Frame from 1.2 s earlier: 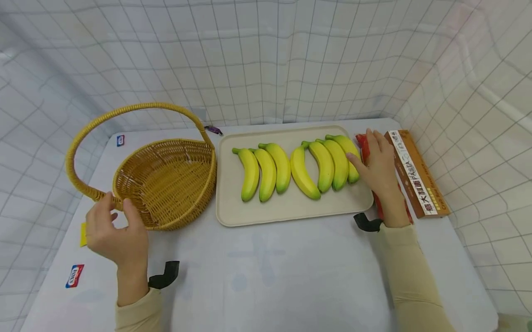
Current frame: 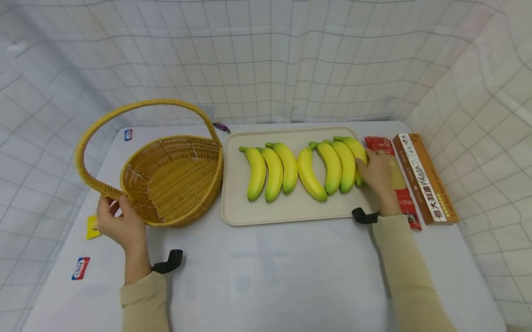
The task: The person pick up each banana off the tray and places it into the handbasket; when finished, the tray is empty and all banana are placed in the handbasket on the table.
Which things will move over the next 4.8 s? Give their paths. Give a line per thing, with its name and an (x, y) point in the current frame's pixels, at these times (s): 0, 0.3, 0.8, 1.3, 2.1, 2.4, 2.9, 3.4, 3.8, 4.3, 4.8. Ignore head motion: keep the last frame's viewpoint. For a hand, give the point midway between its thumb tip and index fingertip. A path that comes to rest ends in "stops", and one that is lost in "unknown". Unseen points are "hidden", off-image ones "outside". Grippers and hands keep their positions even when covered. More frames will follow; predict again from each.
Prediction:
yellow banana: (358, 153) (357, 152) (356, 140) (274, 136) (160, 145) (162, 149) (171, 155) (175, 158) (176, 159) (177, 165) (177, 165)
right hand: (353, 153) (351, 158) (355, 153) (282, 140) (173, 145) (173, 149) (179, 154) (181, 154) (183, 155) (260, 149) (343, 146)

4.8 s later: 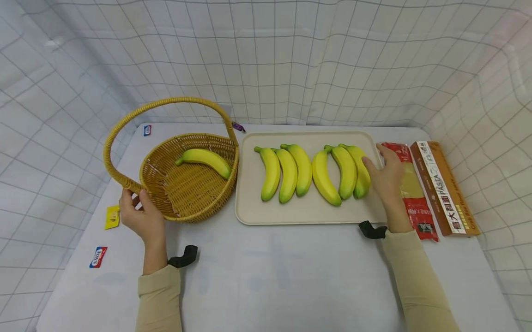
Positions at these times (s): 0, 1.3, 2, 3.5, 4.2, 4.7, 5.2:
yellow banana: (362, 168) (362, 164) (336, 148) (191, 158) (197, 153) (197, 153) (208, 156)
right hand: (360, 150) (356, 162) (332, 151) (187, 158) (193, 163) (187, 161) (236, 158)

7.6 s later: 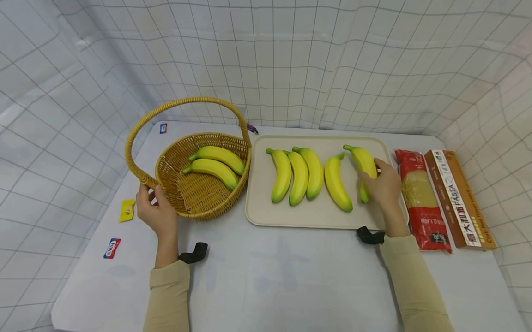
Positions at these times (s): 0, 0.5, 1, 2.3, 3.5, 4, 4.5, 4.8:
yellow banana: (366, 165) (342, 156) (271, 152) (197, 176) (203, 181) stops
right hand: (362, 164) (338, 158) (268, 154) (195, 175) (308, 157) (332, 165) (328, 171) (324, 176)

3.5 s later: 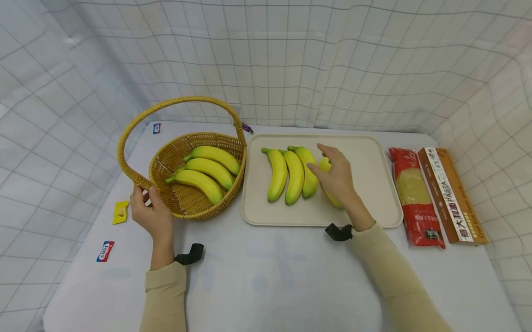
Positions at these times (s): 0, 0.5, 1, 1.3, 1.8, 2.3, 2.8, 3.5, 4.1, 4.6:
yellow banana: (325, 169) (325, 169) (325, 169) (330, 179) (330, 174) (299, 162) (202, 172) (178, 190) (180, 192) (186, 196)
right hand: (303, 156) (327, 163) (323, 170) (320, 175) (322, 174) (293, 169) (205, 179) (174, 196) (175, 192) (223, 171)

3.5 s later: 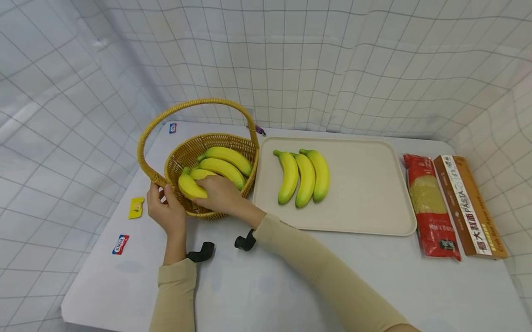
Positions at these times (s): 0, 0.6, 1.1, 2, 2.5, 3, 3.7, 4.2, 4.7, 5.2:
yellow banana: (322, 173) (322, 173) (322, 173) (322, 173) (325, 171) (324, 171) (328, 162) (269, 156) (221, 139) (225, 145)
right hand: (188, 194) (188, 190) (236, 172) (319, 160) (312, 166) (314, 166) (320, 160) (264, 154) (221, 142) (222, 147)

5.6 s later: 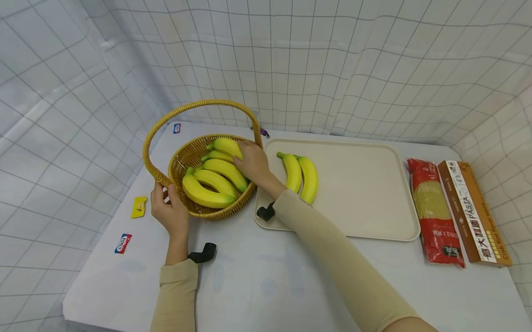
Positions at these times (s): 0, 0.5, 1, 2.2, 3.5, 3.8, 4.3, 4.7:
yellow banana: (309, 178) (309, 178) (309, 178) (310, 178) (305, 170) (273, 164) (226, 149) (221, 155)
right hand: (227, 149) (232, 151) (295, 154) (301, 171) (296, 166) (264, 160) (221, 148) (216, 155)

